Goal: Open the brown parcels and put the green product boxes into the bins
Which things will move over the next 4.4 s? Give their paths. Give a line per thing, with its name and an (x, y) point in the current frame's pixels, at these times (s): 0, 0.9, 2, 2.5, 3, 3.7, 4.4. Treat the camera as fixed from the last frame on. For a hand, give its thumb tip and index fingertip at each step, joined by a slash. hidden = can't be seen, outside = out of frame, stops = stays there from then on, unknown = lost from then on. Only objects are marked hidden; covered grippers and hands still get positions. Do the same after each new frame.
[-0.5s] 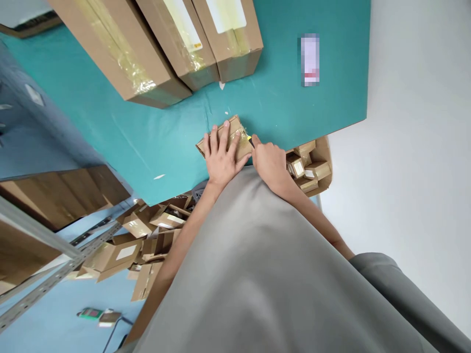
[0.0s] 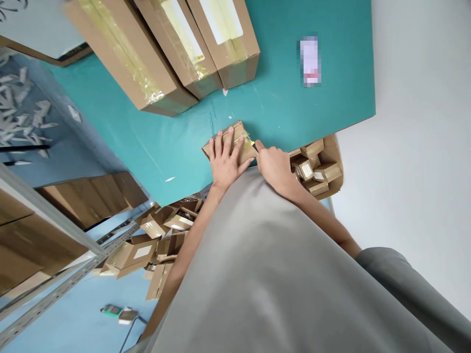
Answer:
small brown taped parcel: (230, 146) (228, 145) (219, 152) (233, 143) (237, 139) (237, 139) (233, 145)
black and yellow utility knife: (255, 146) hidden (258, 132) (262, 126) (236, 148) (246, 134) (274, 130)
left hand: (255, 160)/(243, 138) (251, 158)/(238, 138) (219, 175)/(202, 158) (220, 165)/(212, 154) (224, 158)/(217, 145) (221, 160)/(217, 146) (212, 160)/(207, 151)

